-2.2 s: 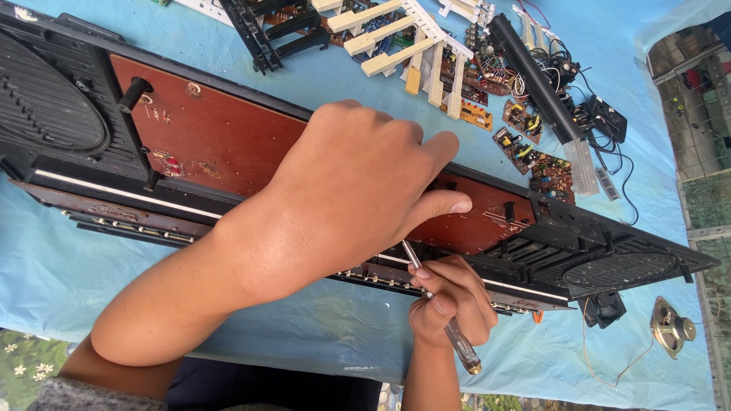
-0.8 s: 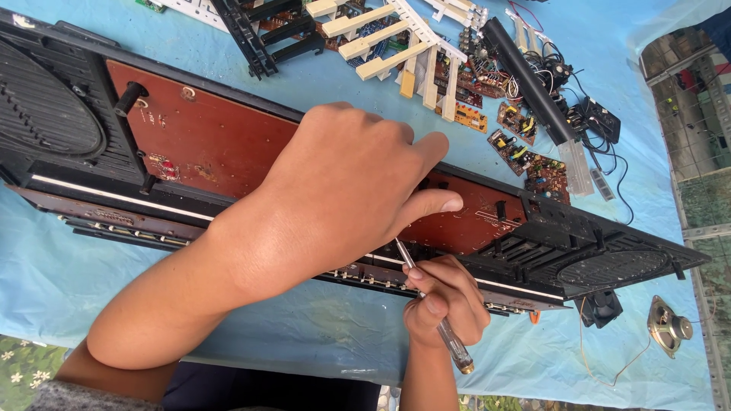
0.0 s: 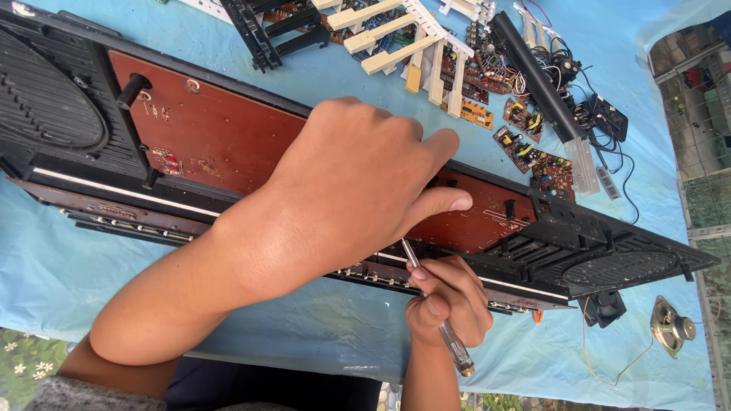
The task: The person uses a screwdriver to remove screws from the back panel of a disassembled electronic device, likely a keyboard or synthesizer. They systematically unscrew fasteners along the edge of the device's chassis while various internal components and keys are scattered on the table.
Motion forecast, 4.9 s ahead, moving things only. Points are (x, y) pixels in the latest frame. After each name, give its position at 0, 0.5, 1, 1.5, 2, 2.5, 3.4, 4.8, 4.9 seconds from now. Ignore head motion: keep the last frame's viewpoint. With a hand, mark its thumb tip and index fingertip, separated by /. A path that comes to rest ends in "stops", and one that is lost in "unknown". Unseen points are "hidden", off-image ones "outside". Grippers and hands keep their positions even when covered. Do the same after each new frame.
clear-handled screwdriver: (445, 325) (450, 319) (424, 317) (444, 312) (439, 310) (447, 306) (448, 303) (446, 309) (446, 309)
left hand: (466, 198)/(407, 170) (464, 199)/(411, 168) (469, 201)/(423, 161) (466, 203)/(423, 167) stops
right hand: (438, 305)/(418, 277) (453, 317)/(429, 282) (419, 299)/(407, 276) (449, 302)/(427, 280) (433, 297)/(432, 279) (443, 288)/(433, 277) (450, 295)/(438, 278) (441, 298)/(434, 272) (443, 303)/(434, 271)

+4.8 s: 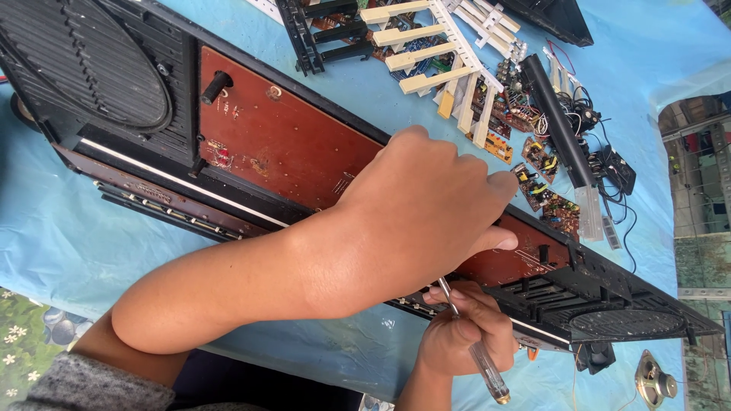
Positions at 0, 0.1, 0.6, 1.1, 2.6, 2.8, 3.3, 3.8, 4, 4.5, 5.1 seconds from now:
clear-handled screwdriver: (472, 339) (472, 340) (464, 339) (506, 331) (416, 331) (419, 319) (407, 318) (406, 315) (405, 311) (404, 310) (397, 317)
right hand: (472, 329)/(459, 300) (474, 334)/(459, 299) (458, 302)/(460, 293) (548, 408)/(500, 323) (406, 317)/(424, 320) (423, 324)/(425, 298) (402, 319)/(415, 298) (403, 320)/(415, 299) (402, 316)/(413, 295) (400, 315)/(412, 294) (394, 307)/(409, 293)

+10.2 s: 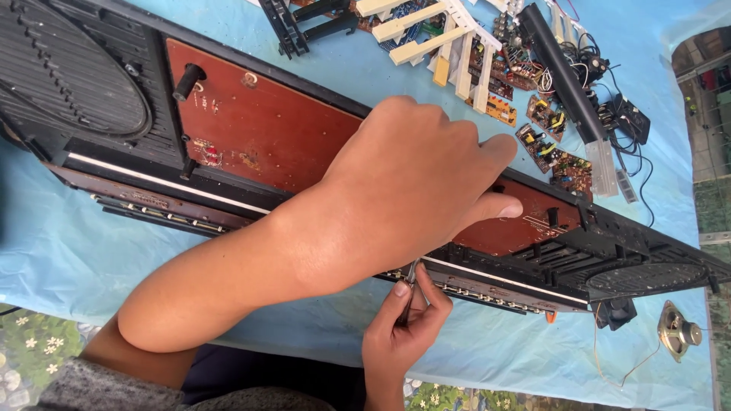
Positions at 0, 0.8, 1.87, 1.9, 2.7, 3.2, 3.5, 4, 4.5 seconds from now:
right hand: (401, 290)/(415, 273) (403, 290)/(416, 276) (400, 290)/(414, 274) (400, 289)/(415, 274) (402, 288)/(417, 272) (404, 289)/(417, 274) (402, 288)/(415, 275) (407, 293)/(422, 279) (409, 309)/(424, 303)

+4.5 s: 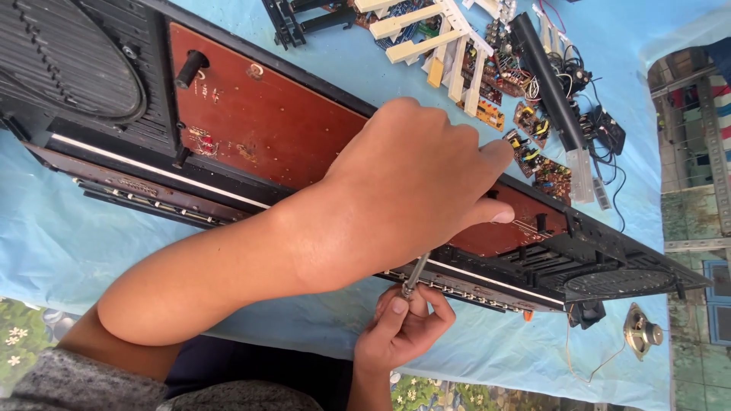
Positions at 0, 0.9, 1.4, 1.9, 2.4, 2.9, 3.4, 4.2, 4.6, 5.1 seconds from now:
clear-handled screwdriver: (410, 285) (613, 315) (518, 258) (539, 245) (515, 221) (502, 210) (503, 213) (484, 218) (494, 223) (504, 224)
left hand: (506, 214)/(461, 171) (503, 192)/(460, 167) (501, 186)/(466, 172) (505, 177)/(471, 166) (457, 167)/(461, 183) (464, 160)/(461, 177) (461, 154)/(461, 178) stops
right hand: (403, 301)/(416, 296) (672, 365)/(616, 298) (558, 285)/(606, 269) (518, 287)/(619, 221) (576, 232)/(579, 216) (547, 216)/(554, 191) (548, 212)/(522, 216) (510, 218)/(497, 207) (548, 228)/(541, 208) (557, 240)/(555, 215)

